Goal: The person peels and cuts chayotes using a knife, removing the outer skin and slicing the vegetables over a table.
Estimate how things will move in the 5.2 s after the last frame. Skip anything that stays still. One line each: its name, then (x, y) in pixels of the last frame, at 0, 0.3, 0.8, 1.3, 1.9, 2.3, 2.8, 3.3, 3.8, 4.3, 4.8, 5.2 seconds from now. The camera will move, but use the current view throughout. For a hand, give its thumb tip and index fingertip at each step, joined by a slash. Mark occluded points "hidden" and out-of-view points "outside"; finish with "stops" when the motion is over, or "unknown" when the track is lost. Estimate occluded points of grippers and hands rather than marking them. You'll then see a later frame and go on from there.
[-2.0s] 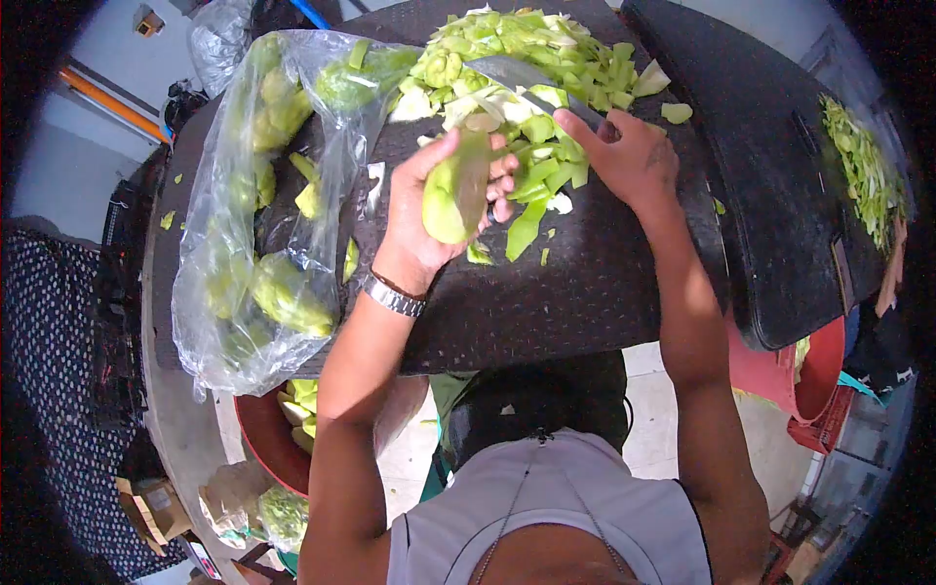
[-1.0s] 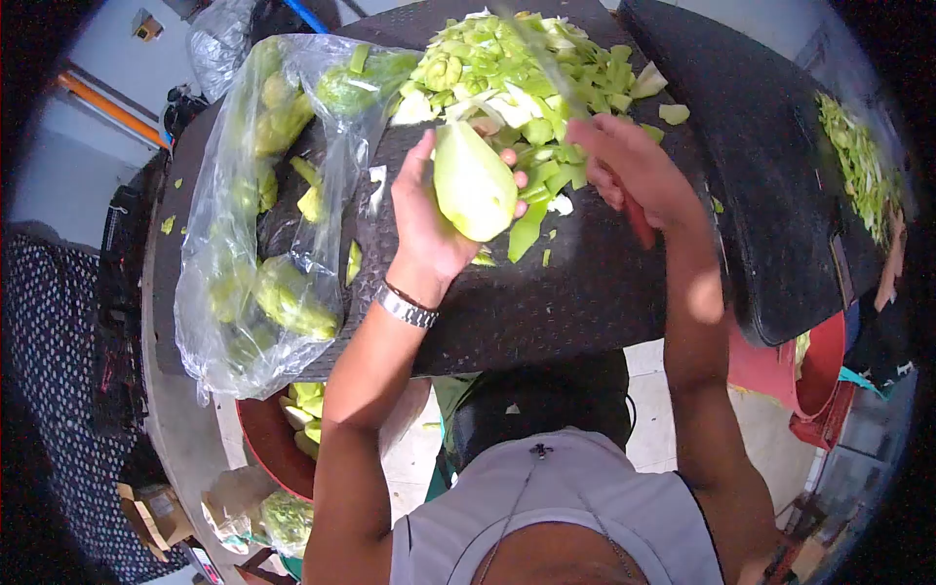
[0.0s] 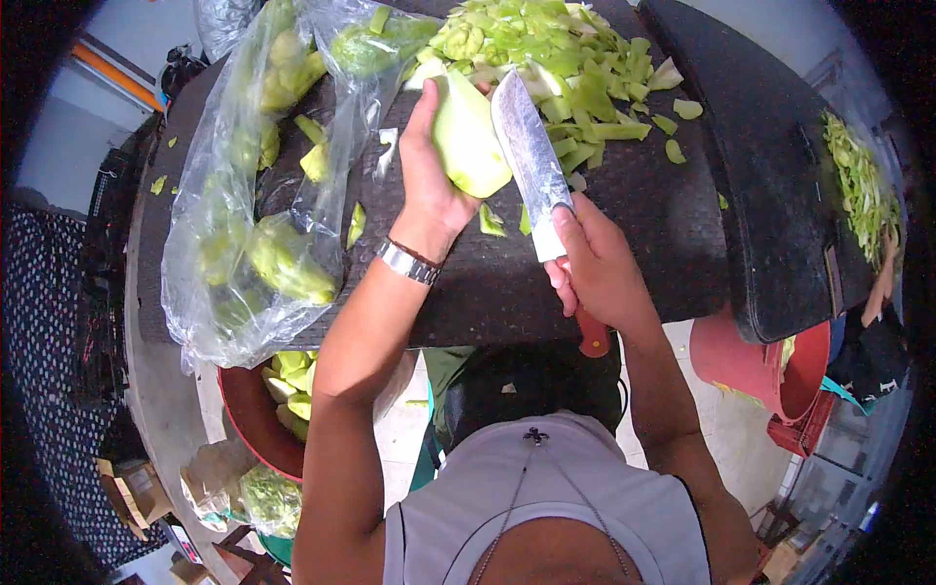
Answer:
knife with red-brown handle: (547, 205) (551, 215) (553, 213) (548, 194) (534, 201) (539, 145) (485, 206) (486, 211) (519, 171) (550, 101) (526, 136) (524, 143)
peeled chayote half: (469, 136) (476, 141) (494, 152) (509, 163) (507, 158) (470, 138) (463, 131) (483, 157) (485, 165) (459, 105) (445, 114) (443, 114)
left hand: (430, 83)/(487, 83) (435, 82)/(495, 90) (457, 89)/(515, 97) (489, 101)/(534, 112) (466, 105)/(532, 119) (410, 101)/(474, 92) (381, 101)/(476, 86) (408, 153)/(488, 124) (525, 160)/(499, 130) (408, 65)/(465, 62) (383, 72)/(440, 63) (383, 72)/(437, 60)
right hand: (556, 215)/(550, 231) (561, 234)/(558, 244) (560, 223)/(544, 234) (557, 193)/(542, 209) (541, 197)/(520, 216) (533, 169)/(522, 170) (499, 247)/(541, 258) (503, 254)/(539, 255) (543, 183)/(521, 241) (538, 108)/(544, 147) (532, 132)/(522, 160) (527, 143)/(515, 162)

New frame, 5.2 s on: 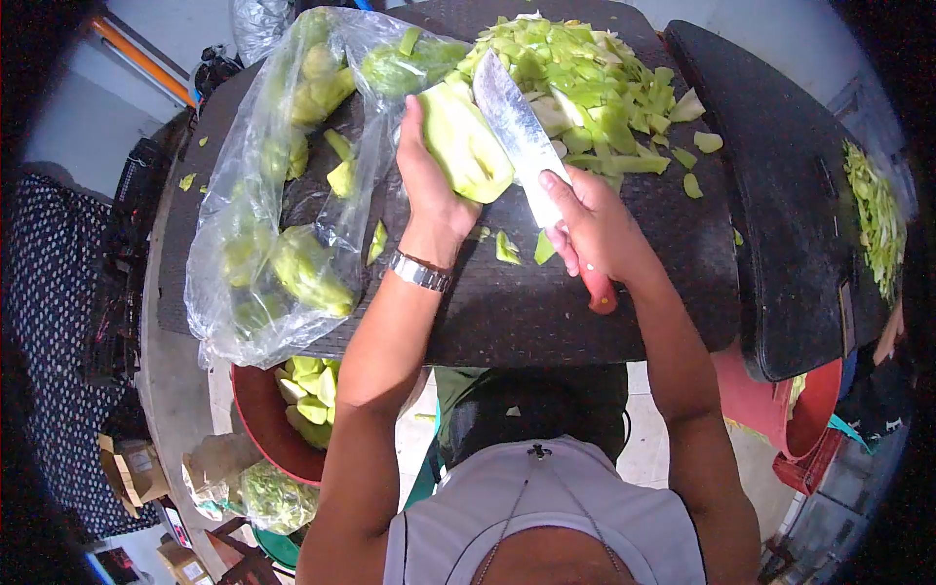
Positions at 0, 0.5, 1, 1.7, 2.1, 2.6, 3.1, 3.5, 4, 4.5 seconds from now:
knife with red-brown handle: (541, 175) (519, 195) (521, 198) (592, 128) (570, 135) (551, 210) (558, 244) (559, 240) (561, 225) (557, 219)
peeled chayote half: (465, 143) (475, 152) (478, 150) (488, 150) (501, 154) (474, 146) (486, 157) (513, 175) (533, 186) (521, 180)
left hand: (408, 99)/(462, 89) (427, 101)/(494, 105) (435, 114)/(502, 109) (443, 108)/(497, 108) (483, 115)/(528, 113) (431, 102)/(484, 94) (454, 105)/(508, 104) (480, 114)/(541, 128) (512, 136)/(562, 153) (517, 137)/(553, 146)
right hand: (544, 177)/(533, 193) (523, 192)/(519, 221) (530, 180)/(528, 224) (595, 158)/(606, 159) (577, 168)/(589, 157) (561, 223)/(558, 208) (569, 268)/(570, 270) (563, 254)/(553, 254) (568, 217)/(547, 223) (576, 204)/(545, 218)

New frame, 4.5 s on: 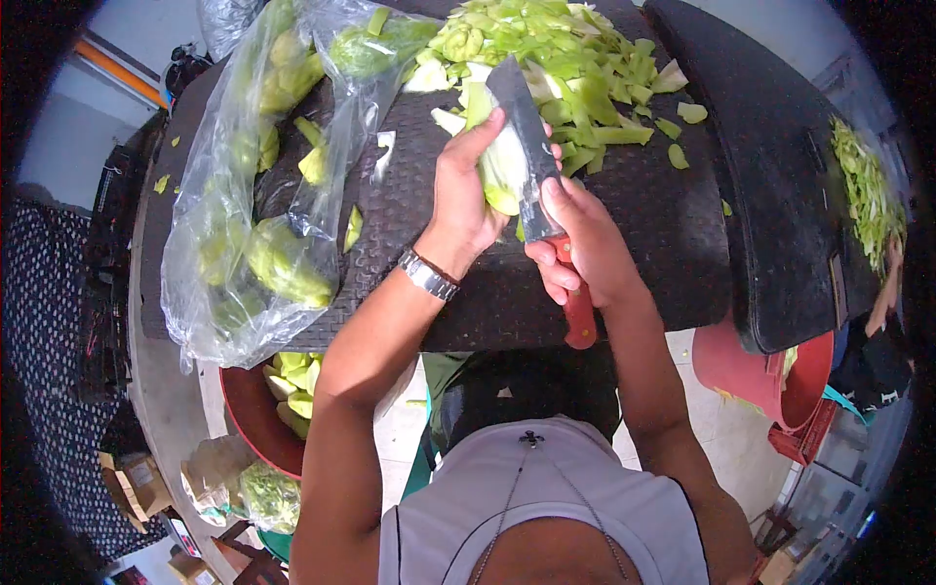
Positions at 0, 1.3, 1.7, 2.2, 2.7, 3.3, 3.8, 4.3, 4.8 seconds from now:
knife with red-brown handle: (538, 193) (483, 198) (486, 185) (517, 138) (525, 103) (547, 104) (560, 99) (580, 96) (567, 92)
peeled chayote half: (499, 154) (456, 126) (472, 137) (476, 116) (461, 123) (485, 129) stops
left hand: (492, 109)/(531, 117) (387, 104)/(469, 91) (417, 115)/(484, 107) (485, 100)/(487, 89) (435, 94)/(480, 84) (466, 103)/(521, 104) (468, 97)/(525, 105) (476, 97)/(534, 111) (461, 91)/(521, 102)
right hand: (558, 176)/(526, 192) (502, 233)/(530, 236) (499, 223)/(528, 232) (536, 124)/(518, 198) (528, 136)/(546, 134) (561, 121)/(567, 154) (558, 113)/(565, 127) (587, 110)/(602, 133) (577, 104)/(582, 124)

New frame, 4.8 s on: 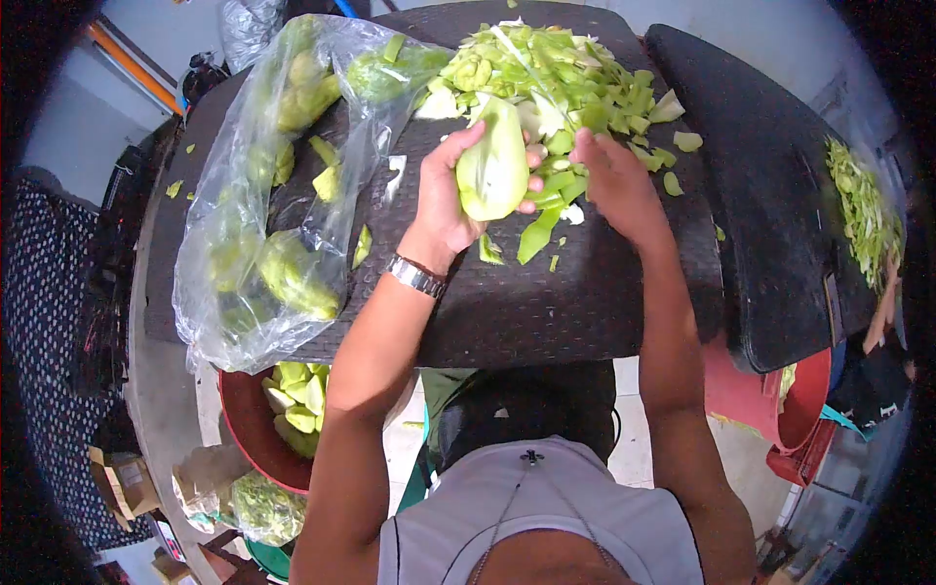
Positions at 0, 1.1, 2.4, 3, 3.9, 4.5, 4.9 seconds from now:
knife with red-brown handle: (567, 123) (583, 145) (541, 252) (535, 256) (523, 227) (509, 226) (535, 236)
peeled chayote half: (493, 161) (468, 154) (461, 153) (485, 162) (475, 155) (473, 161) (469, 154)
left hand: (470, 120)/(525, 132) (446, 121)/(486, 118) (439, 112)/(479, 104) (463, 117)/(517, 132) (434, 117)/(487, 116) (420, 128)/(478, 126) (437, 116)/(473, 117)
right hand: (576, 134)/(581, 154) (578, 156)/(586, 142) (556, 263)/(553, 281) (546, 272)/(537, 285) (544, 269)/(545, 256) (536, 287)/(535, 255) (543, 255)/(523, 253)

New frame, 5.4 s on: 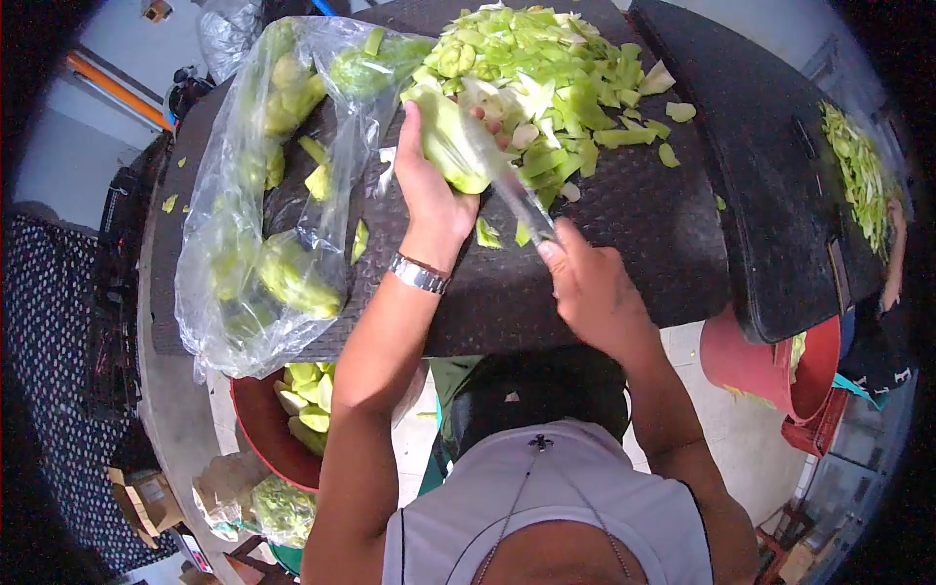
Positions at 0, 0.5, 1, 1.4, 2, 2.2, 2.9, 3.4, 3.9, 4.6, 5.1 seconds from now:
knife with red-brown handle: (526, 208) (582, 133) (553, 136) (560, 137) (577, 136) (581, 132) (533, 115) (518, 126) (581, 99) (607, 78) (561, 94)
peeled chayote half: (453, 139) (382, 222) hidden hidden hidden hidden hidden hidden hidden hidden hidden
whole green chayote: (259, 165) (259, 165) (259, 165) (262, 172) (268, 180) (265, 160) (494, 126) (505, 141) (517, 156) (486, 133) (492, 121)
left hand: (405, 103)/(458, 100) (336, 223)/(416, 174) (264, 412)/(260, 389) (295, 159)/(274, 158) (279, 159)/(269, 164) (230, 155)/(267, 144) (516, 170)/(486, 102) (518, 189)/(502, 127) (523, 200)/(508, 124) (423, 99)/(482, 92) (440, 117)/(480, 92)
right hand: (550, 247)/(557, 242) (584, 155)/(587, 159) (552, 164)/(565, 153) (555, 166)/(568, 153) (567, 156)/(576, 149) (570, 156)/(574, 153) (549, 153)/(557, 80) (541, 147)/(552, 101) (586, 93)/(573, 140) (628, 56)/(594, 87) (540, 98)/(548, 139)

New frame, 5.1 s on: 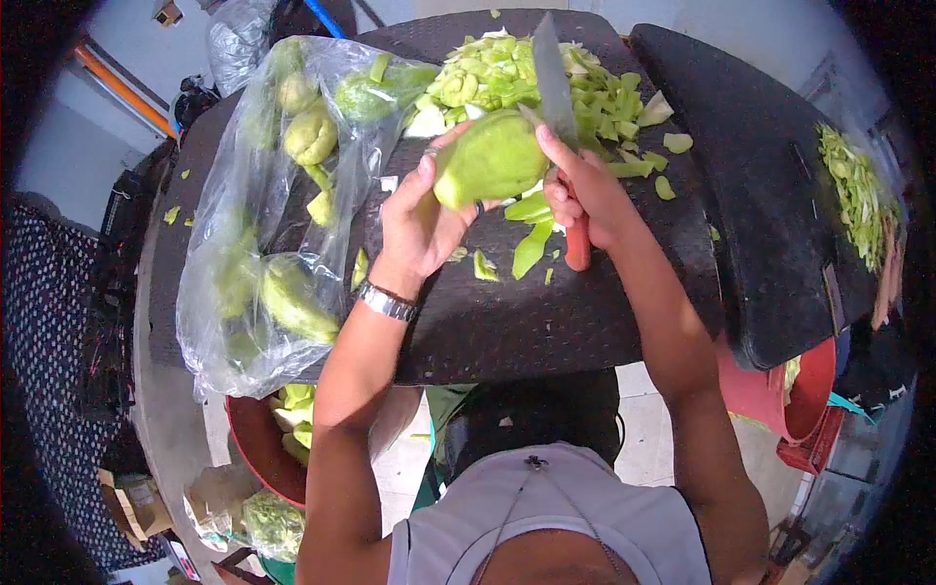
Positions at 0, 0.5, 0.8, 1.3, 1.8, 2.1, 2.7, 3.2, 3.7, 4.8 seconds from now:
knife with red-brown handle: (560, 132) (584, 117) (492, 169) (517, 144) (497, 177) (508, 168) (555, 129) (535, 115) (495, 209) (507, 148)
whole green chayote: (491, 159) (464, 174) (467, 191) (487, 191) (483, 198) (480, 193) (483, 181) (454, 169) (479, 176) (462, 176)
left hand: (442, 155)/(481, 128) (456, 175)/(478, 154) (485, 194)/(482, 162) (520, 224)/(483, 152) (510, 225)/(488, 163) (503, 229)/(488, 169) (506, 234)/(484, 142) (466, 178)/(478, 149) (501, 243)/(471, 151) (504, 212)/(458, 137)
right hand: (539, 136)/(546, 176) (553, 131)/(544, 142) (513, 196)/(541, 179) (528, 181)/(561, 171) (519, 202)/(555, 186) (529, 190)/(561, 176) (564, 147)/(588, 152) (546, 147)/(561, 159) (527, 228)/(556, 191) (528, 179)/(558, 171)

